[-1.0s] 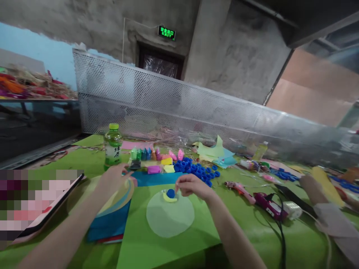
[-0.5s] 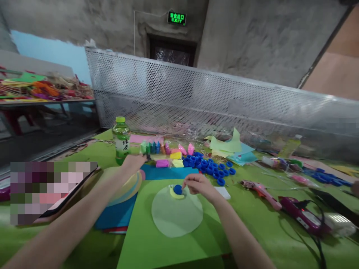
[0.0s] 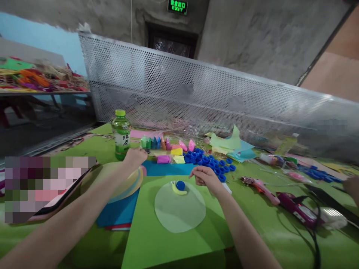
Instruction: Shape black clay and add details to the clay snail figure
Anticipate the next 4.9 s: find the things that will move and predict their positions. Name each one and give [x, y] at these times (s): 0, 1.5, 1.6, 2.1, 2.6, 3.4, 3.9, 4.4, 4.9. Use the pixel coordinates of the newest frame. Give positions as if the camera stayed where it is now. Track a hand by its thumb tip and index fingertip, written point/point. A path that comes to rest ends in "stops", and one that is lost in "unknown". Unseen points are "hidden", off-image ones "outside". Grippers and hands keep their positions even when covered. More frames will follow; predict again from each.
black clay in a clear packet: [150, 158] [179, 180] [180, 178] [178, 171] [179, 170] [175, 170] [177, 176] [181, 168] [185, 161]
left hand: [152, 156]/[149, 150] [178, 178]/[167, 184] [176, 173]/[167, 183] [176, 171]/[168, 182] [176, 176]/[175, 185] [183, 179]/[172, 185] [181, 187]/[173, 192] [186, 163]/[180, 173] [185, 161]/[180, 167]
right hand: [190, 169]/[188, 176] [175, 193]/[174, 176] [175, 192]/[175, 173] [178, 183]/[190, 185] [179, 186]/[181, 189] [178, 181]/[182, 186] [179, 187]/[183, 190] [181, 162]/[184, 172] [186, 159]/[187, 171]

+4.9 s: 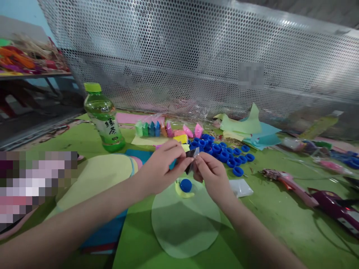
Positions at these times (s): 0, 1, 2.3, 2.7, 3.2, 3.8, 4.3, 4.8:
black clay in a clear packet: [191, 159] [194, 158] [190, 165] [193, 168] [189, 171] [192, 170] [191, 168] [188, 170]
left hand: [190, 159]/[182, 168] [196, 165]/[187, 174] [200, 178]/[183, 183] [200, 174]/[187, 187] [191, 165]/[182, 183] [195, 176]/[185, 187] [196, 179]/[186, 185] [189, 176]/[182, 185]
right hand: [192, 156]/[194, 171] [192, 161]/[199, 173] [195, 175]/[197, 183] [201, 177]/[205, 186] [190, 170]/[191, 183] [190, 175]/[192, 185] [190, 171]/[192, 184] [189, 175]/[189, 186]

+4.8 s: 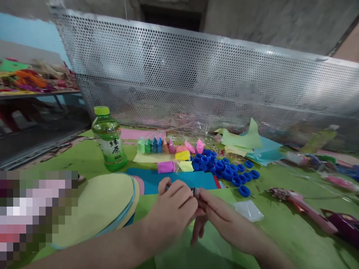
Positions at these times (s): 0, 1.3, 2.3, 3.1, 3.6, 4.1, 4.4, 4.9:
black clay in a clear packet: [194, 194] [193, 188] [200, 188] [198, 183] [196, 187] [199, 199] [193, 198] [198, 202]
left hand: [196, 201]/[188, 211] [195, 197]/[189, 210] [197, 185]/[192, 202] [199, 188]/[190, 199] [198, 178]/[189, 195] [203, 218]/[204, 183] [194, 208]/[199, 184] unknown
right hand: [196, 200]/[197, 213] [199, 211]/[202, 220] [195, 184]/[201, 208] [193, 188]/[199, 207] [196, 187]/[203, 202] [211, 197]/[219, 217] [213, 203]/[209, 200] [210, 200]/[206, 208]

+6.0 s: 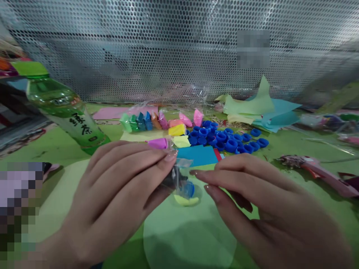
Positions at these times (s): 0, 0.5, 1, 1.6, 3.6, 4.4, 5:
black clay in a clear packet: [175, 177] [184, 196] [177, 185] [175, 182] hidden hidden [134, 150]
left hand: [166, 182]/[176, 158] [164, 197]/[188, 182] [182, 189]/[182, 168] [195, 197]/[181, 166] [145, 146]/[140, 138] [160, 156]/[160, 144] [167, 166]/[169, 155]
right hand: [213, 185]/[197, 179] [196, 196]/[198, 196] [218, 174]/[215, 182] [214, 175]/[207, 177] [224, 139]/[223, 144] [238, 145]/[237, 150] [219, 163]/[223, 169]

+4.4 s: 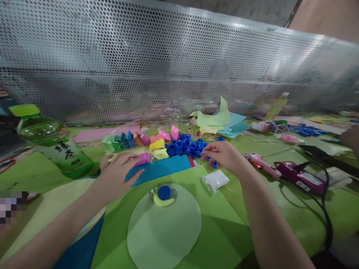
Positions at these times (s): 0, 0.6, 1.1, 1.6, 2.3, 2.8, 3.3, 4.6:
magenta clay packet: [142, 158] [142, 158] [142, 158] [142, 158] [142, 158] [138, 162] [169, 153] hidden
left hand: [141, 170]/[142, 159] [147, 177]/[149, 167] [161, 194]/[155, 191] [153, 193]/[154, 194] [114, 177]/[118, 174] [127, 190]/[128, 191] [131, 202]/[132, 198] [119, 188]/[119, 185]
right hand: [200, 153]/[201, 157] [190, 168]/[194, 173] [153, 184]/[156, 201] [150, 190]/[145, 208] [174, 162]/[169, 169] [144, 168]/[141, 159] [163, 158]/[162, 149] [146, 162]/[148, 158]

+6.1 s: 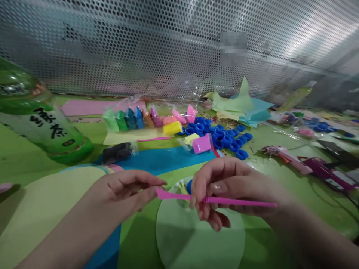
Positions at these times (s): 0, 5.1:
pink plastic sculpting tool: [216, 200] [192, 193]
right hand: [206, 189]/[199, 203] [192, 176]/[191, 185]

